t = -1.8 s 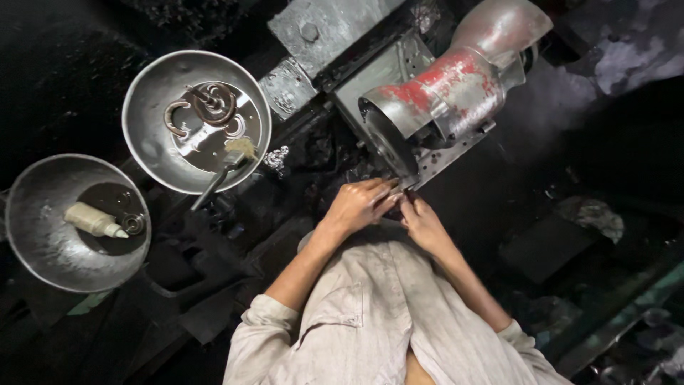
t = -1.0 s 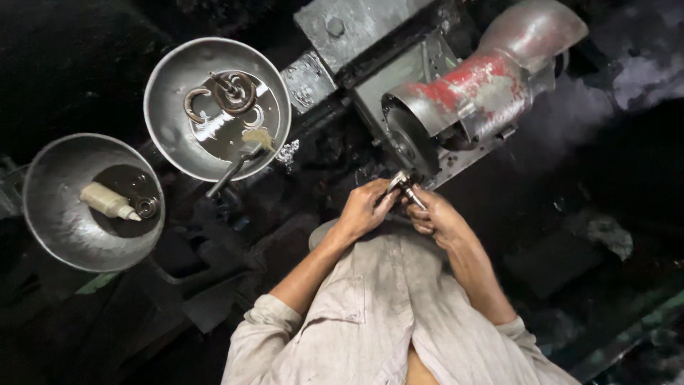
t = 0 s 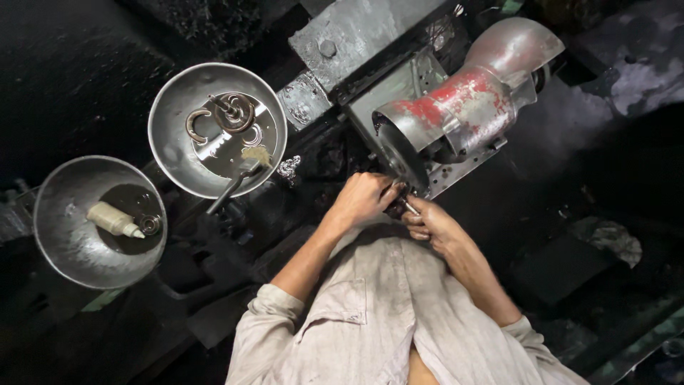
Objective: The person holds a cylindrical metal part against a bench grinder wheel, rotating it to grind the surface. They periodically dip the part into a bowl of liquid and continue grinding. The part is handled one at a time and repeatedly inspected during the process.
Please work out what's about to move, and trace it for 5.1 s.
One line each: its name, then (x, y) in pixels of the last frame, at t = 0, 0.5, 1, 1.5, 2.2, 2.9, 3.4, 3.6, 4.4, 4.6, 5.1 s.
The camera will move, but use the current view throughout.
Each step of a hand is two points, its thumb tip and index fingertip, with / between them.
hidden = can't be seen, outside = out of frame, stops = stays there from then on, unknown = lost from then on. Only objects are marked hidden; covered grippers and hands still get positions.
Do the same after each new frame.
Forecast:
round metal disc with shaft: (397, 197) (400, 210) (398, 197) (385, 181) (393, 196) (395, 198) (397, 199) (399, 198) (403, 202) (406, 203) (393, 213)
left hand: (397, 188)/(390, 189) (400, 206)/(394, 202) (388, 208)/(387, 193) (383, 185)/(377, 178) (399, 192)/(385, 190) (384, 218)/(382, 202) (389, 214)/(387, 200) (391, 210)/(387, 203) (399, 208)/(391, 203) (402, 208)/(395, 199) (382, 233)/(382, 208)
right hand: (409, 194)/(408, 212) (409, 211)/(404, 225) (414, 196)/(406, 212) (400, 182)/(396, 199) (407, 195)/(402, 214) (412, 199)/(403, 214) (414, 200)/(408, 216) (415, 202)/(410, 216) (418, 206)/(413, 221) (421, 207)/(417, 222) (404, 211)/(400, 233)

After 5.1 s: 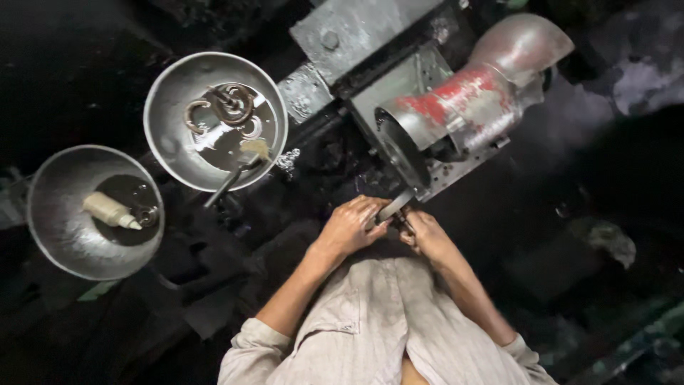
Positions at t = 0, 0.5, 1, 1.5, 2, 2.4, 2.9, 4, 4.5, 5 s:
round metal disc with shaft: (394, 210) (393, 192) (398, 196) (404, 198) (399, 213) (392, 197) (393, 192) (392, 202) (394, 197) (407, 203)
left hand: (384, 229)/(385, 204) (382, 206)/(383, 189) (391, 201)/(394, 185) (401, 200)/(395, 196) (385, 227)/(389, 206) (386, 204)/(383, 194) (396, 190)/(385, 193) (384, 217)/(384, 200) (396, 198)/(389, 194) (408, 208)/(397, 199)
right hand: (406, 207)/(401, 230) (407, 194)/(398, 213) (413, 195)/(406, 213) (420, 198)/(413, 217) (415, 211)/(414, 241) (407, 193)/(398, 214) (407, 190)/(405, 207) (406, 203)/(399, 219) (408, 197)/(403, 212) (417, 208)/(411, 221)

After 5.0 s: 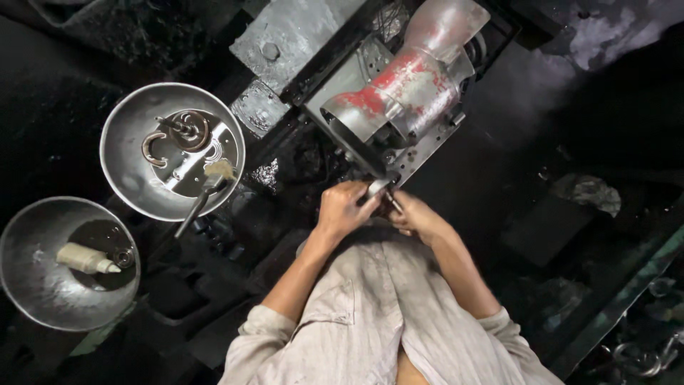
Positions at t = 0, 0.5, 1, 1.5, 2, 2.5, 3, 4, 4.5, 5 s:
round metal disc with shaft: (381, 191) (364, 189) (369, 187) (367, 202) (362, 188) (369, 190) (363, 186) (360, 191) (365, 184) (359, 188)
left hand: (380, 196)/(368, 189) (361, 199)/(357, 189) (370, 184)/(358, 186) (360, 220)/(359, 198) (363, 188)/(354, 191) (372, 188)/(359, 192) (358, 195)/(356, 186) (356, 205)/(352, 189) (365, 183)/(351, 183) (358, 200)/(351, 188)
right hand: (394, 194)/(389, 208) (380, 189)/(373, 206) (381, 183)/(387, 202) (382, 199)/(374, 223) (376, 186)/(373, 206) (378, 186)/(380, 209) (375, 186)/(371, 204) (377, 189)/(371, 207) (378, 180)/(379, 198) (376, 190)/(372, 205)

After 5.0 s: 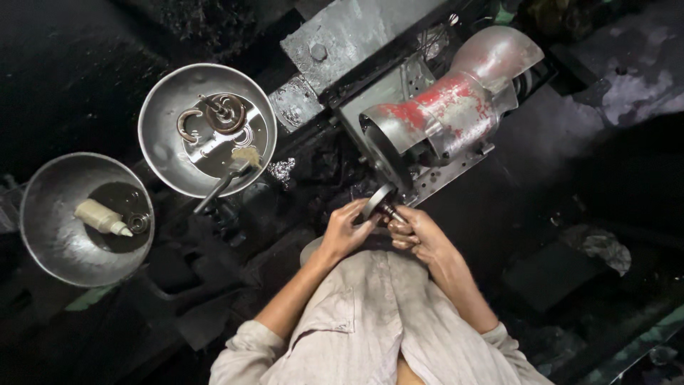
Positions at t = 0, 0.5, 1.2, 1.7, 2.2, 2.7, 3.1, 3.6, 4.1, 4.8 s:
round metal disc with shaft: (381, 202) (388, 201) (382, 197) (388, 198) (379, 195) (395, 203) (405, 216) (401, 195) stops
left hand: (379, 213)/(374, 201) (393, 191)/(374, 195) (375, 207)/(374, 200) (389, 194)/(370, 197) (375, 205)/(370, 198) (390, 195)/(382, 193) (390, 213)/(401, 207) (390, 177)/(410, 182) (398, 176)/(410, 181) (391, 173)/(403, 182)
right hand: (396, 207)/(390, 221) (400, 199)/(399, 215) (396, 201)/(388, 217) (400, 199)/(399, 215) (396, 200)/(388, 213) (413, 204)/(396, 222) (418, 215)/(419, 210) (416, 197)/(418, 180) (418, 201)/(420, 187) (412, 196)/(413, 184)

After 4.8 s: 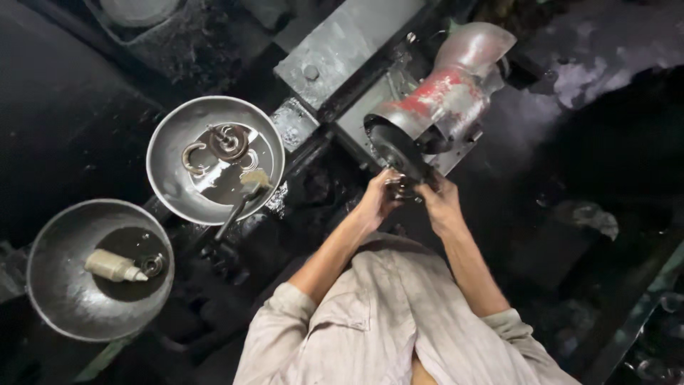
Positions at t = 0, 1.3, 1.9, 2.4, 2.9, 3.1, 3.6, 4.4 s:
round metal disc with shaft: (403, 187) (393, 191) (392, 185) (390, 181) (387, 181) (404, 187) (407, 188) (401, 183)
left hand: (392, 173)/(404, 179) (384, 186)/(393, 185) (382, 172)/(391, 175) (383, 169)/(392, 172) (380, 173)/(389, 177) (393, 176)/(399, 180) (397, 179)/(406, 181) (393, 165)/(402, 173)
right hand: (416, 191)/(414, 179) (404, 196)/(402, 184) (406, 179)/(409, 171) (401, 176)/(400, 174) (396, 173)/(399, 179) (415, 189)/(414, 178) (419, 191)/(419, 176) (413, 180)/(411, 168)

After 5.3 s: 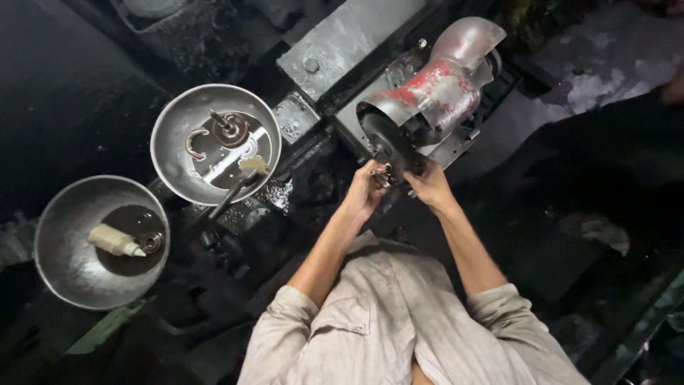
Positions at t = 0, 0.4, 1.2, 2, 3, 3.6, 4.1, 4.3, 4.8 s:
round metal disc with shaft: (388, 175) (403, 181) (406, 181) (395, 178) (411, 175) (409, 178) (415, 189) (393, 180) (412, 176)
left hand: (383, 165)/(387, 166) (394, 169)/(398, 172) (391, 172)/(394, 177) (382, 164)/(394, 168) (390, 165)/(410, 164) (392, 166)/(402, 168) (403, 190)/(405, 181) (381, 169)/(396, 168) (395, 167)/(404, 170)
right hand: (401, 170)/(403, 156) (415, 178)/(415, 171) (412, 182)/(415, 168) (407, 170)/(410, 152) (420, 176)/(427, 155) (417, 182)/(425, 164) (417, 196)/(416, 187) (405, 174)/(406, 162) (417, 179)/(422, 160)

